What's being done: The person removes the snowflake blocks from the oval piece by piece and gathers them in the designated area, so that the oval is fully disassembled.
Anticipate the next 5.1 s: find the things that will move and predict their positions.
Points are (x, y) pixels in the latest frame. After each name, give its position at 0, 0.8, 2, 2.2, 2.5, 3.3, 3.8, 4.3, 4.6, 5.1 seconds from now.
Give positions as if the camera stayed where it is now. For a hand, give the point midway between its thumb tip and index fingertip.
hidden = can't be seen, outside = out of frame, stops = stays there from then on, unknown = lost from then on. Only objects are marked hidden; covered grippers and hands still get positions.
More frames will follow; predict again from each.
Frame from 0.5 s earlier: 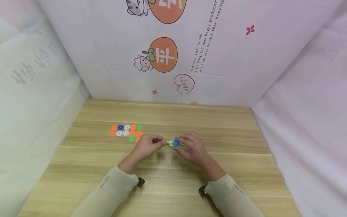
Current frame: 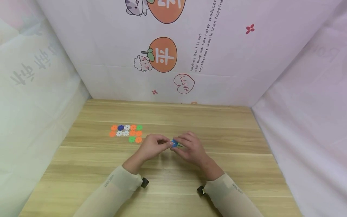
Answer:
blue snowflake block: (175, 143) (173, 142) (147, 134) (143, 134) (137, 134) (127, 137) (125, 138) stops
left hand: (176, 144) (173, 144) (149, 135) (145, 135) (139, 135) (128, 137) (125, 138) (125, 140) (125, 140) (131, 138)
right hand: (175, 144) (179, 145) (184, 143) stops

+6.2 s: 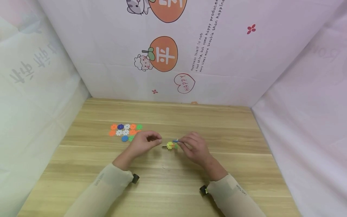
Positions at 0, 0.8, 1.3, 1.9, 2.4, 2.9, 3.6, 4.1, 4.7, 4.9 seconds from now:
chain of interlocked snowflake blocks: (172, 145) (170, 147) (172, 147) (174, 144) (180, 143) stops
blue snowflake block: (176, 141) (172, 142) (170, 142) (168, 143) (154, 132) (145, 132) (134, 134) (128, 136) (120, 138) (119, 139)
yellow snowflake block: (170, 145) (168, 149) (172, 147) (173, 144) (179, 142) stops
left hand: (165, 141) (174, 144) (172, 143) (170, 143) (156, 133) (147, 133) (135, 135) (128, 135) (120, 137) (118, 137)

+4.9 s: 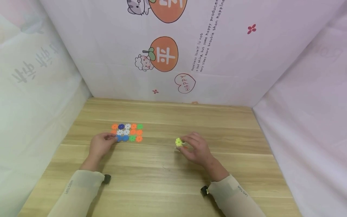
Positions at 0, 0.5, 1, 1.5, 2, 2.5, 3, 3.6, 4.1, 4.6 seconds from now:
chain of interlocked snowflake blocks: (180, 142) (180, 143) (180, 143) (179, 144) (178, 145) (176, 145) (174, 146) stops
yellow snowflake block: (178, 142) (179, 142) (179, 143) (178, 143) (177, 144) (175, 145) (172, 145) (171, 146) (170, 146) (168, 145)
left hand: (119, 137) (118, 138) (118, 139) (124, 137) (143, 142) (155, 142) (165, 144) (172, 146) (172, 147) (169, 145)
right hand: (182, 143) (183, 143) (182, 144) (181, 144) (180, 146) (178, 146) (176, 146) (173, 147) (172, 147) (176, 147)

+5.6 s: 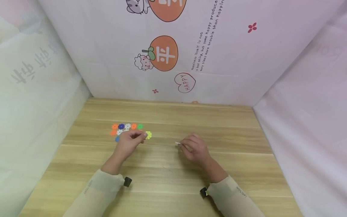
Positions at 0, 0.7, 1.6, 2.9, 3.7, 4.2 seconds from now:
yellow snowflake block: (149, 135) (135, 135) (120, 134) (112, 139) (112, 139) hidden
left hand: (150, 136) (137, 135) (119, 134) (112, 139) (112, 139) (118, 137)

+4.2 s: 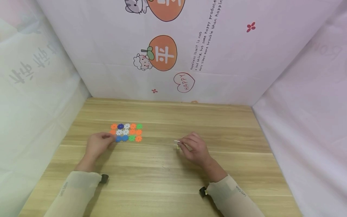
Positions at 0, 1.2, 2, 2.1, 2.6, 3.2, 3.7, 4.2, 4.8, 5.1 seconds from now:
chain of interlocked snowflake blocks: (178, 143) (174, 144) (171, 146) (171, 147) (172, 147) (173, 147) (172, 147) (172, 146) (183, 143) (183, 143)
white snowflake block: (177, 141) (172, 142) (169, 144) (169, 144) (166, 143) (165, 144) (164, 144) (159, 140) (136, 134) (133, 137)
left hand: (118, 137) (158, 142) (171, 145) (170, 145) (167, 144) (167, 145) (166, 146) (158, 140) (138, 136) (135, 137)
right hand: (182, 142) (178, 143) (175, 147) (175, 147) (171, 148) (172, 148) (172, 148) (173, 147) (183, 144) (183, 144)

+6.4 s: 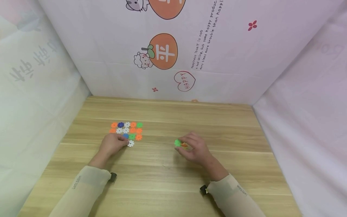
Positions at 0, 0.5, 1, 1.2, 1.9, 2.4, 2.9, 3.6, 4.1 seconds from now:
chain of interlocked snowflake blocks: (181, 144) (178, 144) (176, 145) (175, 144) (172, 144) (171, 144) (170, 144) stops
left hand: (131, 142) (132, 142) (142, 141) (145, 140) (161, 142) (167, 144) (170, 145) (166, 143) (165, 143)
right hand: (180, 144) (178, 145) (175, 145) (175, 145) (172, 144) (170, 144) (169, 145) (172, 145) (173, 145)

